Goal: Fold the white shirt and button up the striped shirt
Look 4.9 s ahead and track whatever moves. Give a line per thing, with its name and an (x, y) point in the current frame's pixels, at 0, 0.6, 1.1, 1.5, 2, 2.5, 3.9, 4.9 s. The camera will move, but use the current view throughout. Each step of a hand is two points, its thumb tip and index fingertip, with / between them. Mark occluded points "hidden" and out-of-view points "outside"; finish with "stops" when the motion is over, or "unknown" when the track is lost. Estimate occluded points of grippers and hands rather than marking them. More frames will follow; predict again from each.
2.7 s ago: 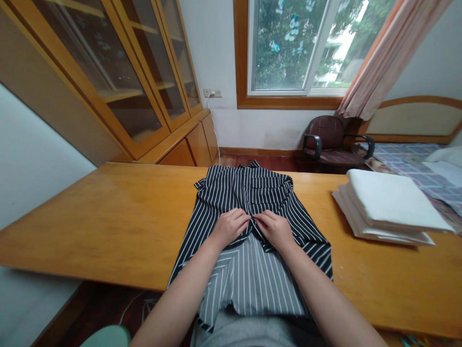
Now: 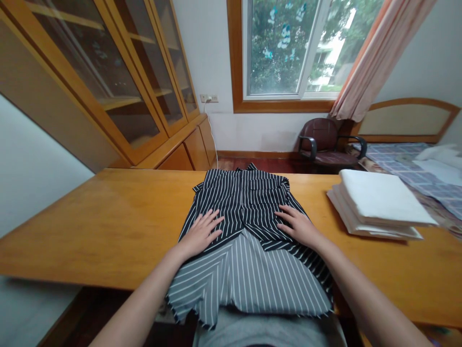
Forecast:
black shirt with white stripes: (245, 228) (243, 217) (243, 220) stops
left hand: (220, 232)/(225, 218) (223, 216)/(225, 203) (214, 206)/(220, 202) (217, 209)/(220, 207) (218, 236)/(216, 231) (221, 237)/(218, 231) (241, 237)/(242, 236) (240, 238)/(242, 238)
right hand: (279, 225)/(274, 213) (265, 223)/(263, 218) (269, 233)/(267, 235) (289, 268)/(290, 271) (266, 228)/(265, 231) (261, 229)/(259, 232) (262, 229)/(258, 227) (254, 239)/(252, 237)

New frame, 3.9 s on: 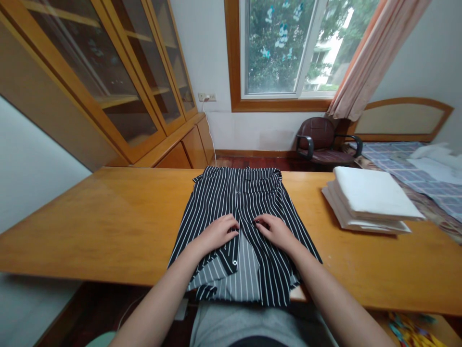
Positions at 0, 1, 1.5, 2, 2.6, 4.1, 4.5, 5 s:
left hand: (238, 233)/(239, 232) (236, 234)/(239, 234) (242, 229)/(242, 230) (246, 229)/(247, 228) (246, 230)/(247, 228) (246, 230)/(244, 232) (246, 229)/(247, 227) (246, 229)/(247, 228)
right hand: (258, 225)/(254, 223) (250, 234)/(248, 233) (252, 228)/(250, 230) (254, 224)/(252, 226) (253, 225)/(251, 227) (253, 223)/(248, 226) (252, 227)/(248, 226) (252, 228)/(247, 225)

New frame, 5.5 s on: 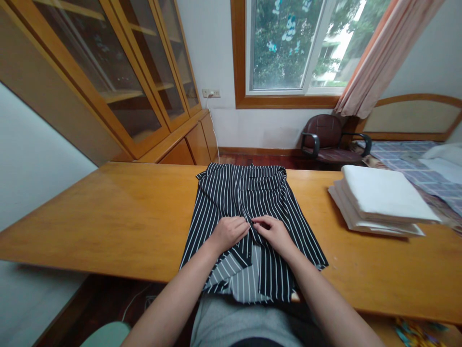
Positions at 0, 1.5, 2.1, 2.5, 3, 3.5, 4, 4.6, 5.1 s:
left hand: (249, 228)/(245, 231) (249, 227)/(245, 230) (249, 227)/(248, 226) (249, 227)/(248, 226) (248, 224)/(249, 217) (248, 225)/(249, 223) stops

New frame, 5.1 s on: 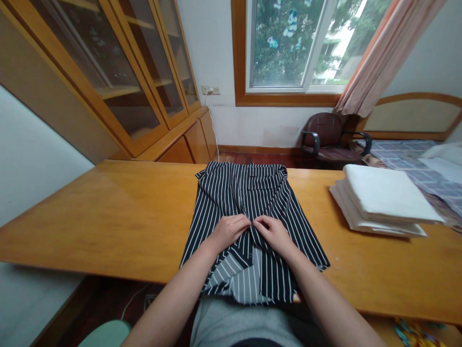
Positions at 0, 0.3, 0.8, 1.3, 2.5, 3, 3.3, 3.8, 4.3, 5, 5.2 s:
black shirt with white stripes: (250, 218) (250, 218) (250, 217) (250, 218) (250, 218) (250, 217) (251, 217) (251, 216) (247, 216) (246, 206) (245, 204)
left hand: (248, 227)/(251, 227) (248, 227)/(252, 226) (248, 228)/(251, 227) (248, 228)/(252, 228) (247, 227)/(250, 225) (247, 225)/(252, 223) (243, 224)/(252, 225) (242, 225)/(252, 216) (227, 228)/(232, 212) (227, 209)/(230, 197) (227, 206)/(229, 195)
right hand: (255, 223)/(251, 226) (255, 222)/(253, 226) (254, 223)/(253, 227) (255, 224)/(254, 229) (255, 223)/(254, 228) (254, 225)/(253, 227) (257, 224)/(254, 225) (265, 222)/(261, 216) (271, 228)/(266, 214) (265, 210)/(261, 199) (266, 206)/(261, 198)

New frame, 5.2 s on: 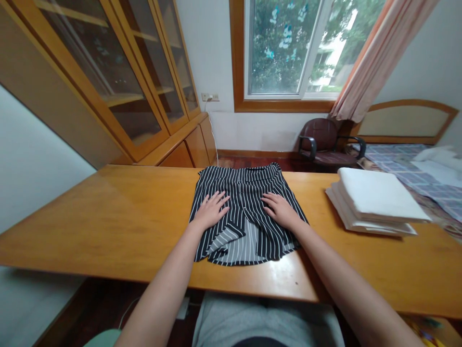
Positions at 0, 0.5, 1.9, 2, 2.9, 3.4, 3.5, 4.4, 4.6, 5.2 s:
left hand: (228, 209)/(230, 198) (226, 208)/(230, 199) (243, 227)/(245, 229) (243, 229)/(245, 230) (242, 235)/(244, 233) (243, 235)/(242, 234) (242, 235)/(242, 235) (249, 231)/(251, 230) (251, 230)/(255, 231) (252, 231)/(251, 229)
right hand: (266, 208)/(261, 201) (258, 237)/(261, 232) (263, 236)/(263, 236) (264, 236)/(263, 237) (259, 246)/(261, 247) (253, 235)/(258, 235) (252, 237)/(256, 237) (259, 226)/(257, 230) stops

